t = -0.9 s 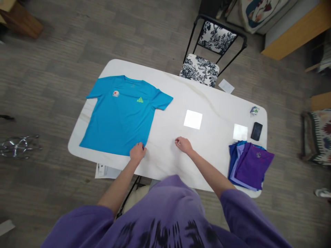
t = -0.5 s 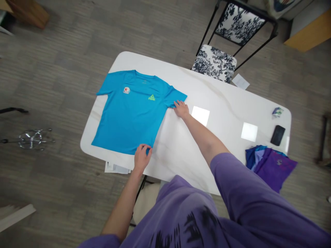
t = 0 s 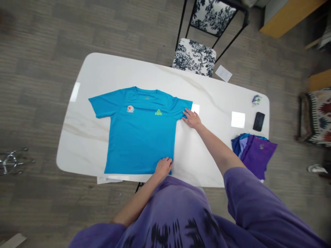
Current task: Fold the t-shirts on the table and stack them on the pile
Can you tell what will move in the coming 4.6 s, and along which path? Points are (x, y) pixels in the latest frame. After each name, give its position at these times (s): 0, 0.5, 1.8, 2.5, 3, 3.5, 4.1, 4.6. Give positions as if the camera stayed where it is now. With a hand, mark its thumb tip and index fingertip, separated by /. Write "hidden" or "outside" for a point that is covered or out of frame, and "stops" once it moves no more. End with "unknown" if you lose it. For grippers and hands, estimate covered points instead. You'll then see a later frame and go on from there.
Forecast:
turquoise t-shirt: (143, 131) (190, 135) (188, 136) (192, 138) (201, 142) (208, 141) (211, 140) (210, 138)
left hand: (171, 164)/(172, 164) (214, 166)/(213, 166) (150, 109)/(146, 107) (163, 103)/(159, 97) (205, 114)/(204, 109) (220, 123)/(222, 120) (233, 125)/(235, 126) (223, 115)/(225, 112)
right hand: (183, 118)/(184, 112) (224, 126)/(225, 121) (157, 169)/(158, 169) (171, 180)/(170, 178) (194, 178)/(194, 176) (205, 173)/(204, 171) (219, 174)/(218, 174) (213, 181)/(212, 180)

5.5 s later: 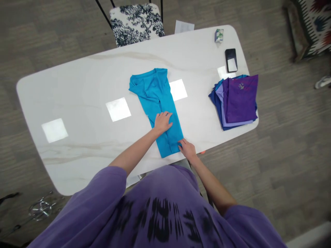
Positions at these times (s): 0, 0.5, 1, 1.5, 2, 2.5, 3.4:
turquoise t-shirt: (159, 109) (164, 118) (169, 138) (151, 121) (153, 109) (153, 112) (295, 105)
left hand: (171, 123)/(173, 117) (165, 166)/(169, 160) (168, 184)/(171, 181) (130, 128)/(132, 125) (136, 104)/(128, 100) (139, 108)/(136, 108) (275, 94)/(263, 94)
right hand: (181, 146)/(179, 143) (193, 153)/(188, 151) (198, 170)/(195, 168) (172, 110)/(171, 107) (161, 95)/(164, 87) (160, 98)/(161, 95) (316, 87)/(308, 84)

